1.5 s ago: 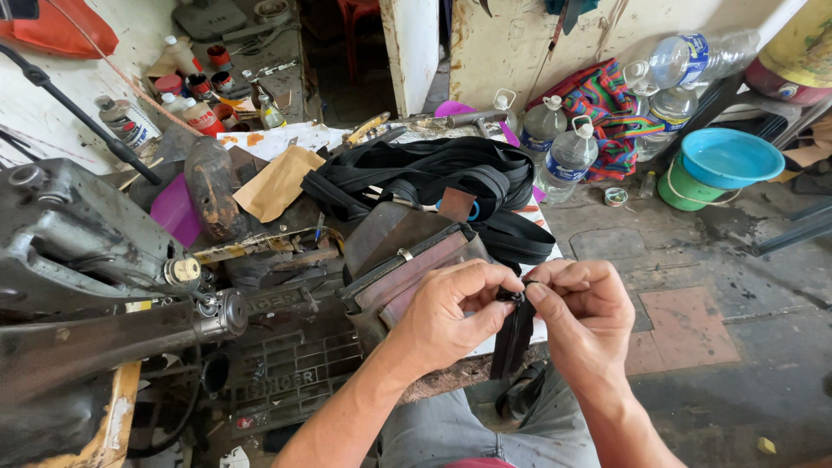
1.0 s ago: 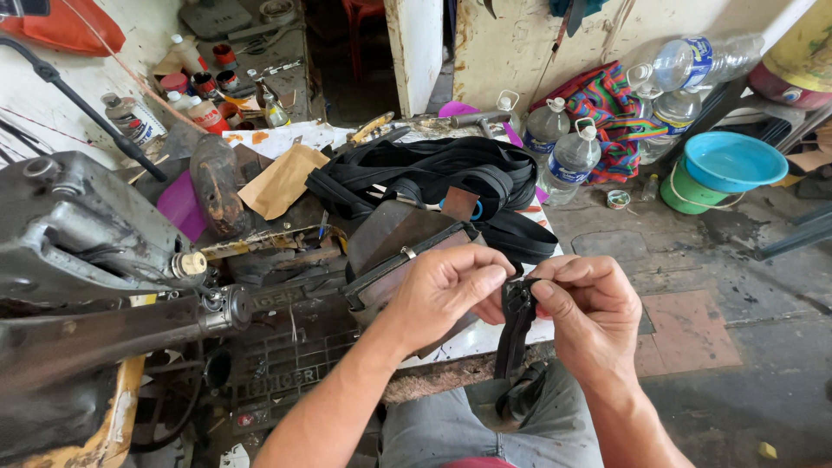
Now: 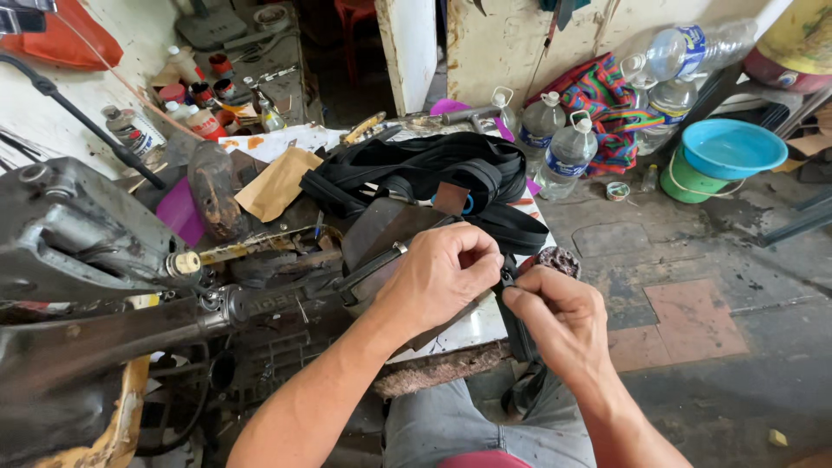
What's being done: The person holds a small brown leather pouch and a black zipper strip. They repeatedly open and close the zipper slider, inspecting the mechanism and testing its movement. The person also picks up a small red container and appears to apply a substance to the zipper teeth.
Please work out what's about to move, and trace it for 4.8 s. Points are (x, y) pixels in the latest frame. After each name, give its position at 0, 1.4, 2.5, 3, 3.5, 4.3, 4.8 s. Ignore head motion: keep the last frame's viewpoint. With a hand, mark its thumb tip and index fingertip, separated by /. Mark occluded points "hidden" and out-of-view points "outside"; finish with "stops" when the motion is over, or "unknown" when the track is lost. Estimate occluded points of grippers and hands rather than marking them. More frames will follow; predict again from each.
black zipper strip with slider: (515, 319) (503, 308) (497, 293) (484, 306) (493, 301) stops
left hand: (502, 262)/(494, 269) (511, 297)/(522, 283) (484, 306)/(500, 305) (494, 310)/(503, 303) (505, 304)/(514, 301) (511, 303)/(505, 315) (514, 304)/(516, 301)
right hand: (511, 294)/(510, 305) (524, 296)/(517, 294) (522, 300)/(524, 293) (514, 310)/(523, 311) (523, 307)/(525, 307) (525, 309)/(532, 310) (525, 305)/(534, 306)

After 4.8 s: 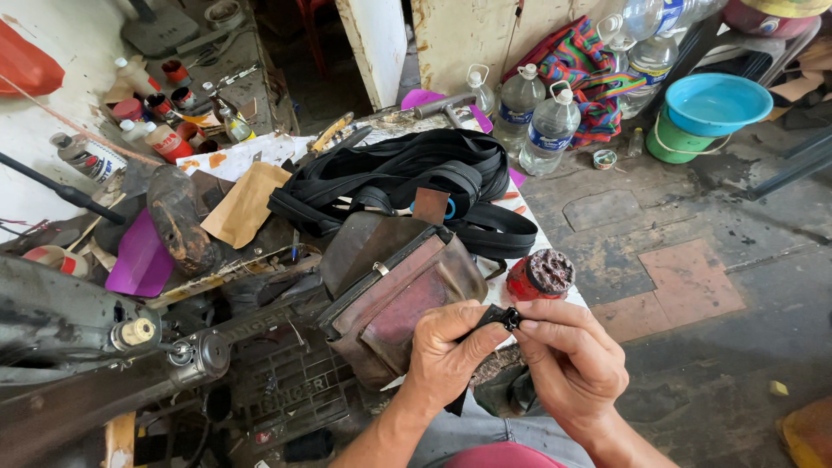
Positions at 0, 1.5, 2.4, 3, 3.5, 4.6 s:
black zipper strip with slider: (481, 328) (491, 341) (489, 350) (489, 347) (493, 345) (499, 343)
left hand: (505, 331)/(508, 324) (511, 331)/(512, 288) (500, 325)/(503, 295) (498, 320)/(499, 293) (498, 314)/(502, 289) (501, 314)/(505, 296)
right hand: (518, 329)/(528, 331) (521, 310)/(522, 314) (512, 320)/(518, 301) (520, 314)/(523, 291) (517, 309)/(517, 310) (520, 309)/(518, 312)

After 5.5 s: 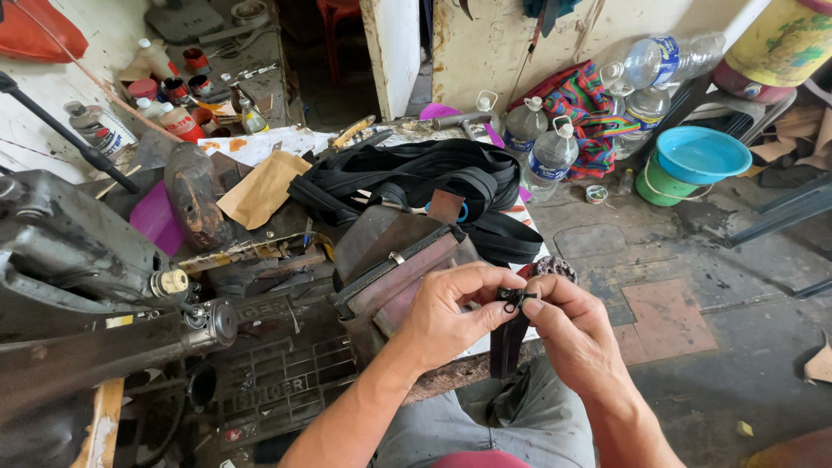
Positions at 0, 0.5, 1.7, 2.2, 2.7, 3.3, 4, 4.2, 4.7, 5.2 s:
black zipper strip with slider: (507, 331) (507, 331) (509, 331) (510, 332) (516, 332) (511, 339) (512, 340) (514, 340) (510, 337) (494, 347)
left hand: (517, 308)/(524, 287) (517, 308)/(525, 287) (515, 303)/(529, 283) (520, 305)/(529, 286) (517, 311)/(531, 291) (515, 302)/(527, 298) (515, 310)/(528, 284) (515, 310)/(527, 297) (511, 308)/(523, 275) (508, 295)/(504, 283)
right hand: (529, 302)/(529, 309) (533, 303)/(532, 309) (536, 303)/(533, 311) (538, 303)/(534, 310) (539, 304)/(535, 312) (540, 300)/(530, 304) (541, 302)/(531, 306) (543, 300)/(533, 304) (536, 321)/(548, 303) (523, 316)/(526, 317)

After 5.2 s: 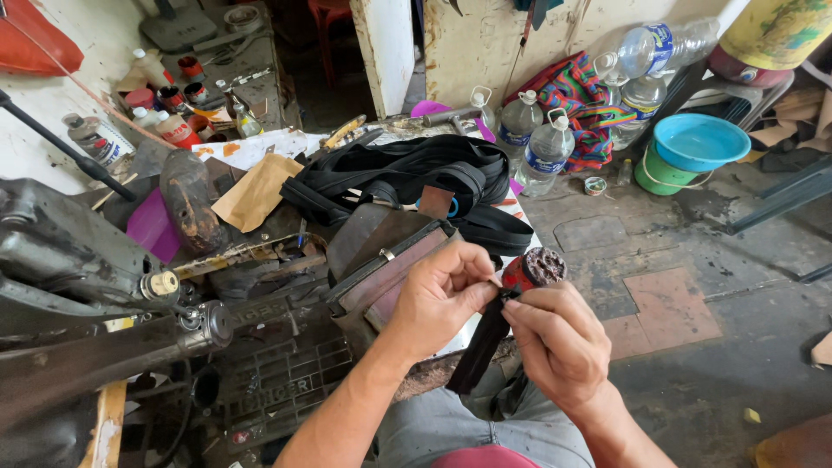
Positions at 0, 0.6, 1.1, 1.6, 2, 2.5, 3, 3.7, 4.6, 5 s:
black zipper strip with slider: (482, 341) (497, 335) (494, 317) (490, 313) (487, 299) (496, 295) (480, 313) (484, 305) (529, 301) (538, 298)
left hand: (496, 289)/(491, 277) (496, 282)/(510, 273) (504, 236)/(506, 212) (498, 250)/(497, 251) (487, 216)/(494, 219) (445, 262)/(442, 312) (481, 271)/(497, 260) (489, 264)/(510, 233) (536, 319)/(538, 285) (540, 313)/(545, 294)
right hand: (509, 309)/(512, 310) (507, 321)/(491, 310) (508, 299)/(513, 292) (502, 272)/(501, 268) (504, 262)/(502, 257) (516, 252)/(517, 245) (501, 275)/(495, 269) (517, 264)/(511, 253) (564, 259)/(573, 284) (576, 251)/(579, 272)

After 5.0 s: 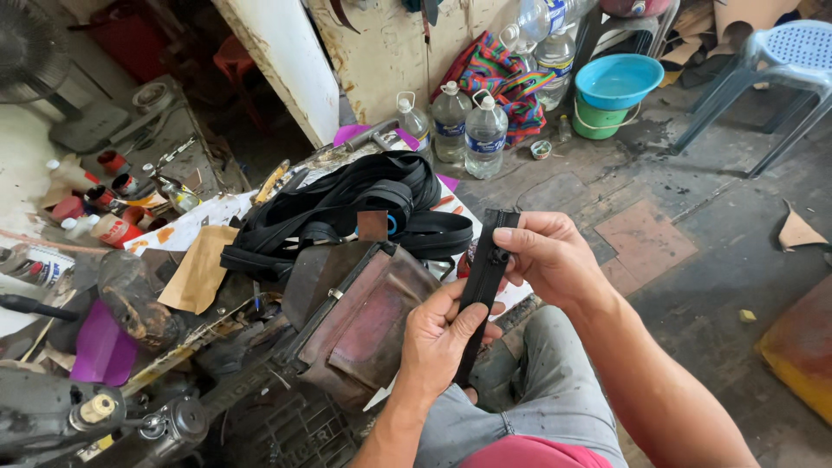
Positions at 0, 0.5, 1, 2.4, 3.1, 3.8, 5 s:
black zipper strip with slider: (480, 291) (474, 294) (473, 299) (457, 300) (440, 314) (435, 327) (453, 304)
dark patterned round jar lid: (483, 250) (483, 250) (483, 250) (483, 250) (483, 250) (483, 250) (506, 254)
left hand: (484, 305)/(488, 284) (478, 305)/(484, 287) (477, 302)/(484, 287) (427, 360)/(444, 330) (452, 312)/(463, 286) (448, 327)/(461, 304) (442, 273)/(461, 271)
right hand: (498, 236)/(509, 255) (499, 237)/(503, 260) (499, 247)/(486, 264) (504, 239)/(500, 253) (461, 290)/(462, 271) (466, 286)/(467, 280) (502, 245)/(492, 253)

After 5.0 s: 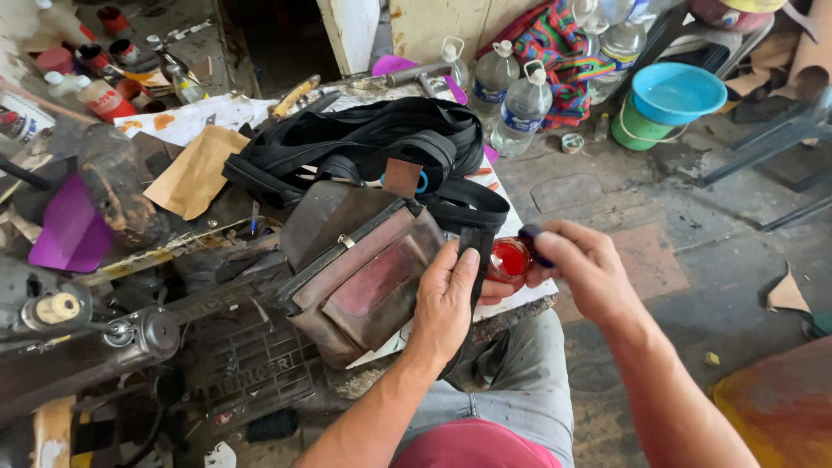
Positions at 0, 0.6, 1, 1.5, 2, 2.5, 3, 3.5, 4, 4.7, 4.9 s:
black zipper strip with slider: (472, 286) (470, 295) (444, 309) (480, 315) (517, 365) (521, 374) (508, 366) (502, 366) (486, 370) (439, 359) (438, 356)
dark patterned round jar lid: (537, 246) (571, 227) (517, 233) (513, 229) (513, 229) (513, 229) (513, 229) (513, 229) (513, 229) (534, 241) (539, 256)
left hand: (471, 250)/(489, 253) (474, 253)/(488, 252) (455, 266)/(465, 266) (494, 264)/(501, 288) (536, 379)/(550, 353) (527, 393)/(531, 394) (519, 387)/(537, 381) (518, 387)/(537, 377) (502, 377)/(500, 400) (461, 353)/(464, 359) (460, 350)/(466, 349)
right hand: (540, 237)/(524, 241) (561, 251)/(580, 208) (515, 256)/(502, 217) (487, 311)/(499, 281) (562, 353)/(567, 348) (563, 387)/(568, 383) (551, 383)/(555, 383) (555, 378)/(557, 378) (548, 263)/(551, 219) (524, 243)/(519, 234) (521, 255)/(524, 250)

